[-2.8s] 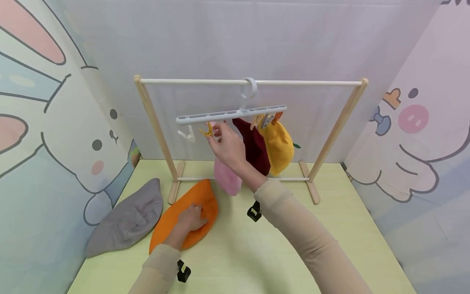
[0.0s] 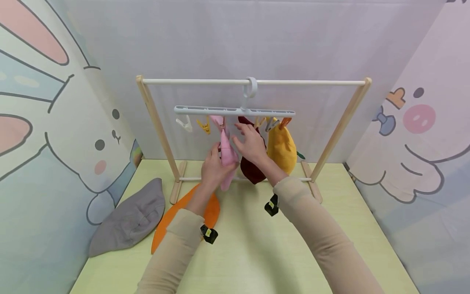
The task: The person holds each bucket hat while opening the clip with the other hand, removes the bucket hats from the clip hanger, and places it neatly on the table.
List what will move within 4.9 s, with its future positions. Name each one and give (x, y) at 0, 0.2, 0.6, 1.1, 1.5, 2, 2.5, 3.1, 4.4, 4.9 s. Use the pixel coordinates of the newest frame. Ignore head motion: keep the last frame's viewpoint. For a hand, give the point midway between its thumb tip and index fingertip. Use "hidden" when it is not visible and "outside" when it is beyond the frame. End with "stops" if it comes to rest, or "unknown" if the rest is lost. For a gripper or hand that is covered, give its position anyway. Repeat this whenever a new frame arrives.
pink bucket hat: (228, 157) (227, 157) (227, 155) (226, 156) (229, 159) (233, 163) (233, 165) (233, 168) (234, 194) (233, 200)
left hand: (228, 152) (227, 154) (225, 157) (226, 161) (227, 165) (229, 170) (230, 173) (231, 173) (228, 181) (228, 183)
right hand: (233, 130) (233, 130) (232, 130) (230, 129) (227, 128) (224, 128) (224, 130) stops

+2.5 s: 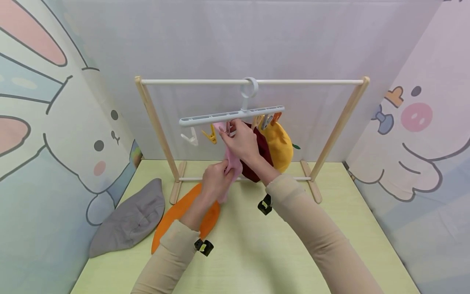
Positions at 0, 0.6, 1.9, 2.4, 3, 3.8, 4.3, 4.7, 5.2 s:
pink bucket hat: (233, 164) (233, 166) (232, 192) (233, 197) (240, 210) (237, 224) (242, 226) (246, 227) (247, 227)
left hand: (230, 173) (230, 173) (227, 181) (227, 183) (234, 189) (222, 201) (220, 207) stops

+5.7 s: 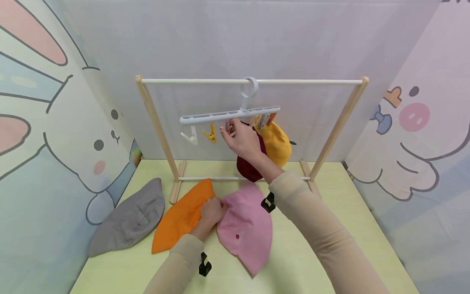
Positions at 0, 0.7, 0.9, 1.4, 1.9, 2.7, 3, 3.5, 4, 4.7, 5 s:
maroon bucket hat: (250, 161) (250, 161) (250, 161) (250, 161) (250, 161) (250, 161) (250, 161) (252, 150) (256, 155) (258, 163) (258, 166)
left hand: (224, 210) (224, 212) (224, 211) (227, 204) (231, 191) (239, 169) (243, 162) (247, 152) (248, 148) (252, 147) (253, 146)
right hand: (224, 130) (224, 126) (225, 125) (237, 124) (246, 130) (254, 142) (256, 146) (257, 149) (266, 147) (270, 151) (270, 155)

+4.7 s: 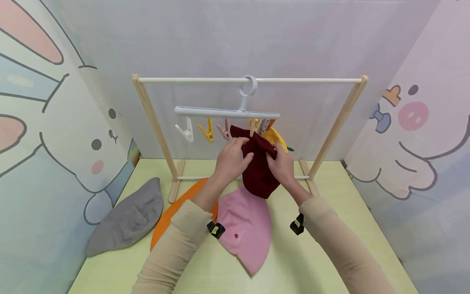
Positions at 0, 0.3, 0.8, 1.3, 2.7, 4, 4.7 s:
maroon bucket hat: (258, 165) (258, 168) (258, 172) (259, 175) (257, 175) (259, 178) (259, 183)
left hand: (251, 147) (252, 146) (254, 138) (257, 133) (257, 128) (253, 127) (249, 127)
right hand: (269, 150) (269, 155) (267, 160) (266, 163) (258, 166) (264, 165) (265, 167)

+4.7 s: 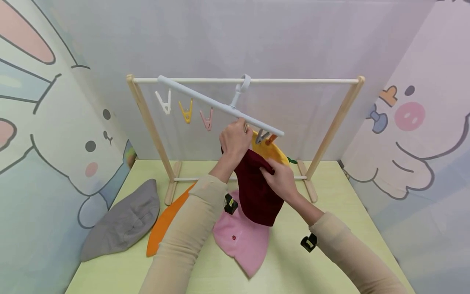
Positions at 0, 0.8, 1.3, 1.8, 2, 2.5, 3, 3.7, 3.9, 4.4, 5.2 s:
maroon bucket hat: (258, 188) (266, 196) (273, 201) (281, 206) (284, 209) (288, 213) (289, 215) (291, 216) (291, 215) (291, 215) (292, 219)
left hand: (246, 128) (245, 128) (247, 129) (248, 129) (249, 129) (250, 130) (253, 130) (254, 130) (254, 129) (255, 129) (258, 128)
right hand: (263, 168) (271, 176) (277, 181) (288, 186) (290, 188) (295, 189) (297, 194) (300, 193) (301, 193) (304, 194) (307, 201)

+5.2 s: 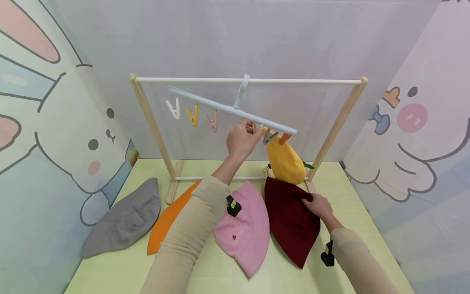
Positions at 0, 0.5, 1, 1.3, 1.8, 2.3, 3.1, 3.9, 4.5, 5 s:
right hand: (308, 202) (311, 206) (314, 208) (314, 208) (314, 202) (314, 190) (313, 175) (302, 166) (307, 164) (311, 161)

